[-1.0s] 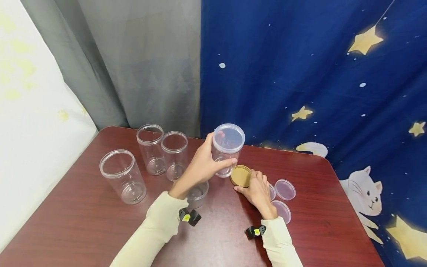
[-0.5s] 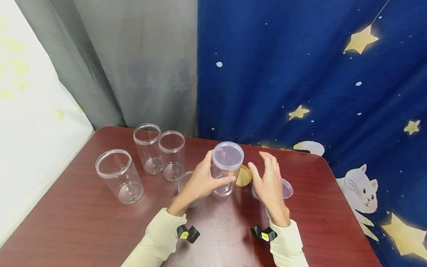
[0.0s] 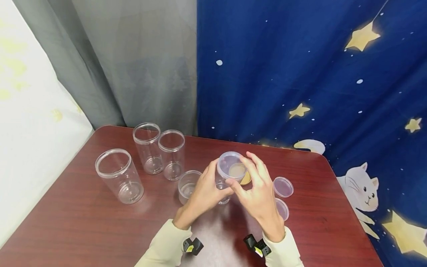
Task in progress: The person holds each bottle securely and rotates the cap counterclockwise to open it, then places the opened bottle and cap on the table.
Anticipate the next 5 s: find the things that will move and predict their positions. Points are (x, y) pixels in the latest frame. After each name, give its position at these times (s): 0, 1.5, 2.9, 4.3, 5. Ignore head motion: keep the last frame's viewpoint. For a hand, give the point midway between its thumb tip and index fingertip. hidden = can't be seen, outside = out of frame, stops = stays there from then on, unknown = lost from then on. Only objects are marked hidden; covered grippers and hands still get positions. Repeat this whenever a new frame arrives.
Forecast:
tall clear plastic jar: (227, 182) (225, 192) (229, 186) (227, 195) (230, 188)
translucent round screw lid: (232, 166) (232, 174) (235, 172) (234, 181) (237, 173)
left hand: (226, 174) (229, 184) (228, 179) (232, 190) (230, 181)
right hand: (230, 168) (221, 177) (224, 177) (225, 186) (224, 178)

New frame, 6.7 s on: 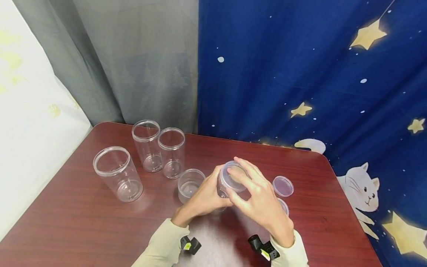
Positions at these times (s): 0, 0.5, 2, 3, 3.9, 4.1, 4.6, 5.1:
right hand: (224, 182) (226, 185) (225, 180) (229, 185) (229, 173) (227, 176) stops

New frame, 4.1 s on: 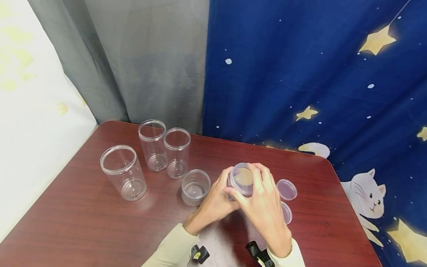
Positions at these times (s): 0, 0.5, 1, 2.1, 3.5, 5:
tall clear plastic jar: (237, 188) (236, 189) (236, 188) (236, 193) (237, 190) (214, 155)
translucent round screw lid: (245, 177) (244, 177) (244, 177) (246, 182) (263, 181) (258, 208)
left hand: (237, 185) (237, 185) (238, 186) (240, 191) (240, 189) (212, 149)
right hand: (233, 178) (233, 177) (231, 178) (233, 185) (253, 177) (252, 210)

